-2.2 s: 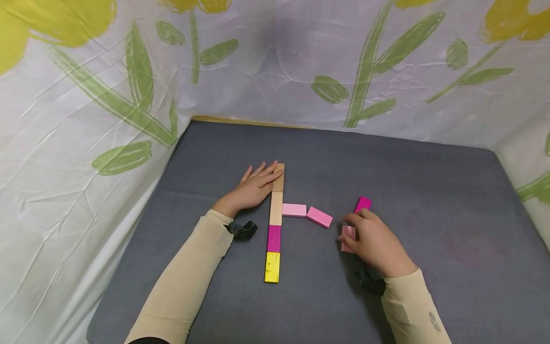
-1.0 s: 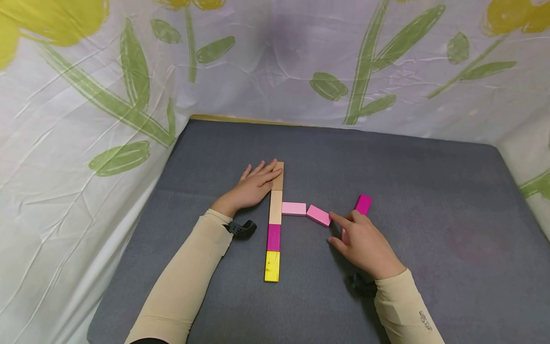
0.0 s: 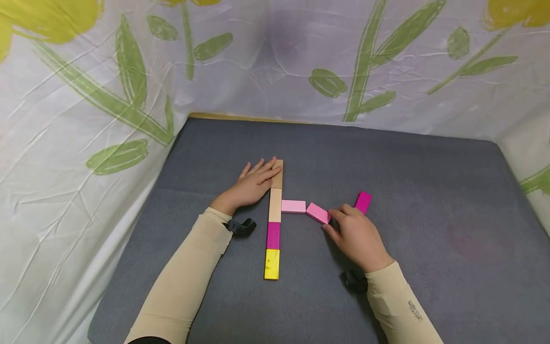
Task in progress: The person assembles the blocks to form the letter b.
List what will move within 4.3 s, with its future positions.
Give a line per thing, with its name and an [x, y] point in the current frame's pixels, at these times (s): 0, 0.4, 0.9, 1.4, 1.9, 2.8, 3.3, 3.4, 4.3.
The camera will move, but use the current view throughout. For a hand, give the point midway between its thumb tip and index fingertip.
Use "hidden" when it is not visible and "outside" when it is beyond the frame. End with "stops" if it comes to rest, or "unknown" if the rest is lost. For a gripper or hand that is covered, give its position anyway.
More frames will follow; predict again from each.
light pink block: [346, 232] [347, 232] [348, 231] [346, 234] [337, 236] stops
right hand: [322, 221] [322, 220] [335, 222] [338, 231] [330, 235] [328, 236] [328, 232] [329, 230] [351, 233]

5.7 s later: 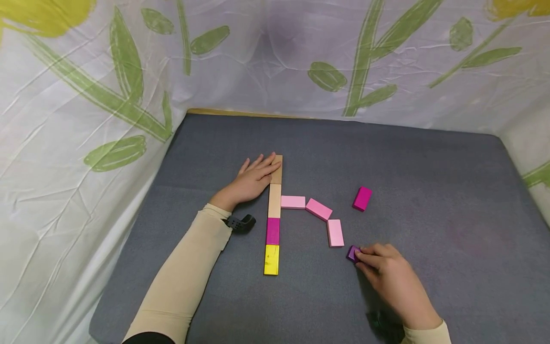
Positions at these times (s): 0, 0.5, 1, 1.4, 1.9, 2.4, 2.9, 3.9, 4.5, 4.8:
purple block: [356, 255] [348, 263] [338, 264] [329, 263] [324, 262] stops
right hand: [350, 258] [343, 266] [331, 270] [324, 270] [318, 272] [317, 270] [318, 269] [353, 222] [355, 201] [355, 204]

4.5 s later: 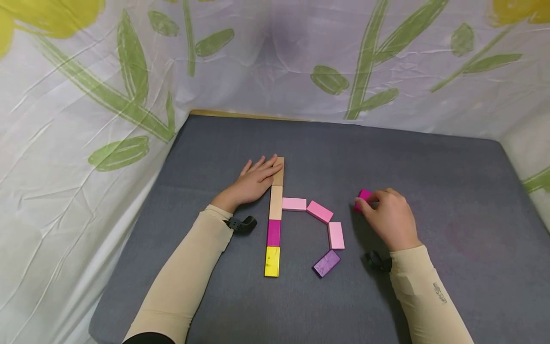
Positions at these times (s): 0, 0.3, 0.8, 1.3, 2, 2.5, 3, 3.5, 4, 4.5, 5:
magenta block: [363, 200] [363, 199] [357, 201] [342, 204] [300, 253] [297, 265] stops
right hand: [357, 203] [357, 206] [351, 206] [337, 213] [303, 259] [300, 270] [296, 272] [294, 270] [311, 265] stops

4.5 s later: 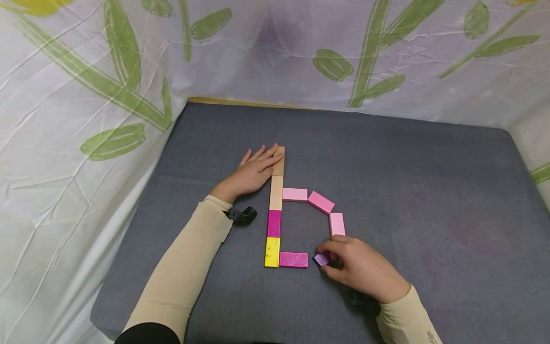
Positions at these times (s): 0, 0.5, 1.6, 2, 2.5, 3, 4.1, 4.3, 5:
right hand: [315, 262] [313, 260] [311, 254] [335, 223] [333, 220] [332, 221] [319, 200] stops

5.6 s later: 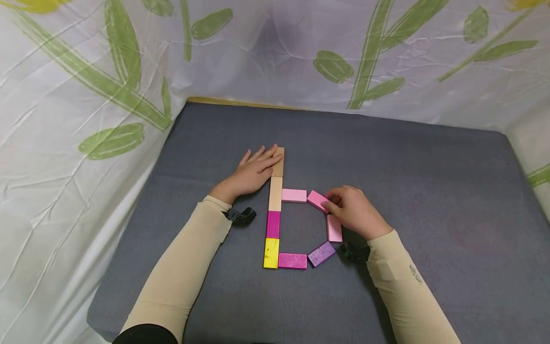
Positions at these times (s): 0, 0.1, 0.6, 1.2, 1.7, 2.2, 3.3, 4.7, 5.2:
right hand: [318, 202] [318, 203] [322, 202] [327, 218] [325, 209] stops

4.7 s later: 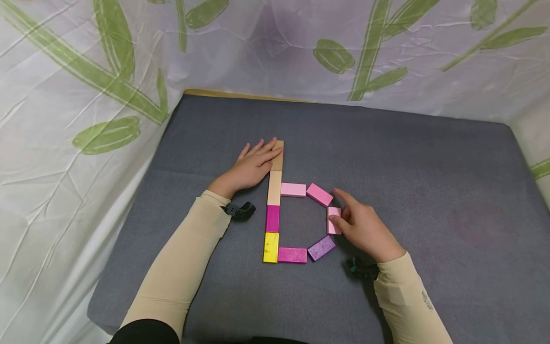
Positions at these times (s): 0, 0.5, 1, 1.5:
right hand: [327, 204] [325, 205] [326, 202] [315, 198]

